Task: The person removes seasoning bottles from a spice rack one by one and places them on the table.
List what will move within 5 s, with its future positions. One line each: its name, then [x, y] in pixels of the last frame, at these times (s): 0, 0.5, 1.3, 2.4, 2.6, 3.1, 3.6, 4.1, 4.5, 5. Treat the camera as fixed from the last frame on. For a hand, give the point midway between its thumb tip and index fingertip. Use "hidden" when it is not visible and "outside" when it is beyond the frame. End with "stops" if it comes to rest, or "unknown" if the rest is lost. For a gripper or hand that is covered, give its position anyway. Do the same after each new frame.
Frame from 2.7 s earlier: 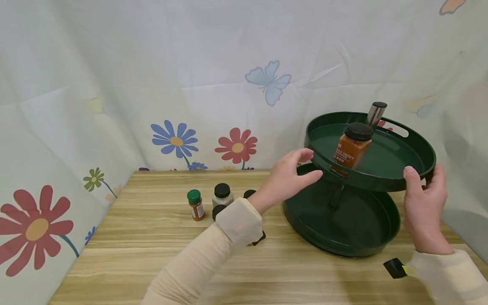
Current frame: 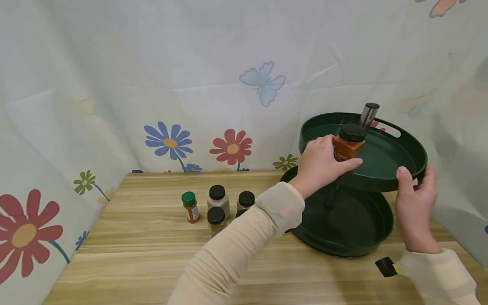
orange spice jar with black lid: [348, 146] [348, 146] [348, 144] [351, 134] [350, 134] [341, 141] [323, 147] [310, 156] [302, 161] [290, 168]
left hand: [349, 152] [349, 154] [349, 152] [354, 138] [352, 138] [343, 143] [327, 149] [314, 157] [307, 161] [296, 167]

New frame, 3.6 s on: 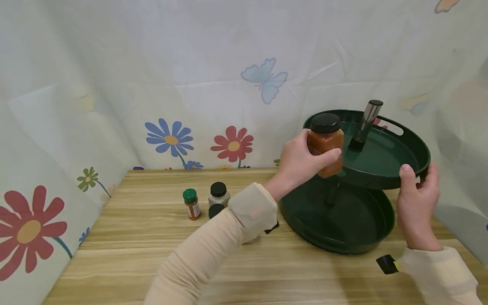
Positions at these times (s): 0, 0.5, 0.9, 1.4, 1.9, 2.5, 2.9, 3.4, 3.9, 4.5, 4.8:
orange spice jar with black lid: [326, 145] [312, 154] [304, 159] [292, 166] [279, 170] [260, 175] [247, 178] [236, 183] [225, 187] [210, 193] [205, 194]
left hand: [330, 147] [317, 155] [309, 159] [298, 165] [285, 168] [267, 174] [256, 176] [245, 181] [235, 185] [219, 189] [215, 192]

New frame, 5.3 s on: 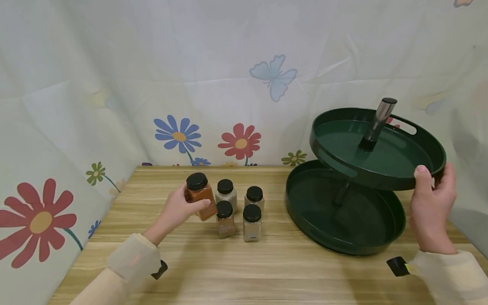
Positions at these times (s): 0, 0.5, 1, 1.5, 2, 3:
orange spice jar with black lid: [201, 196] [197, 203] [196, 208] [196, 212] [196, 215] [196, 216]
left hand: [211, 193] [207, 200] [206, 205] [206, 206] stops

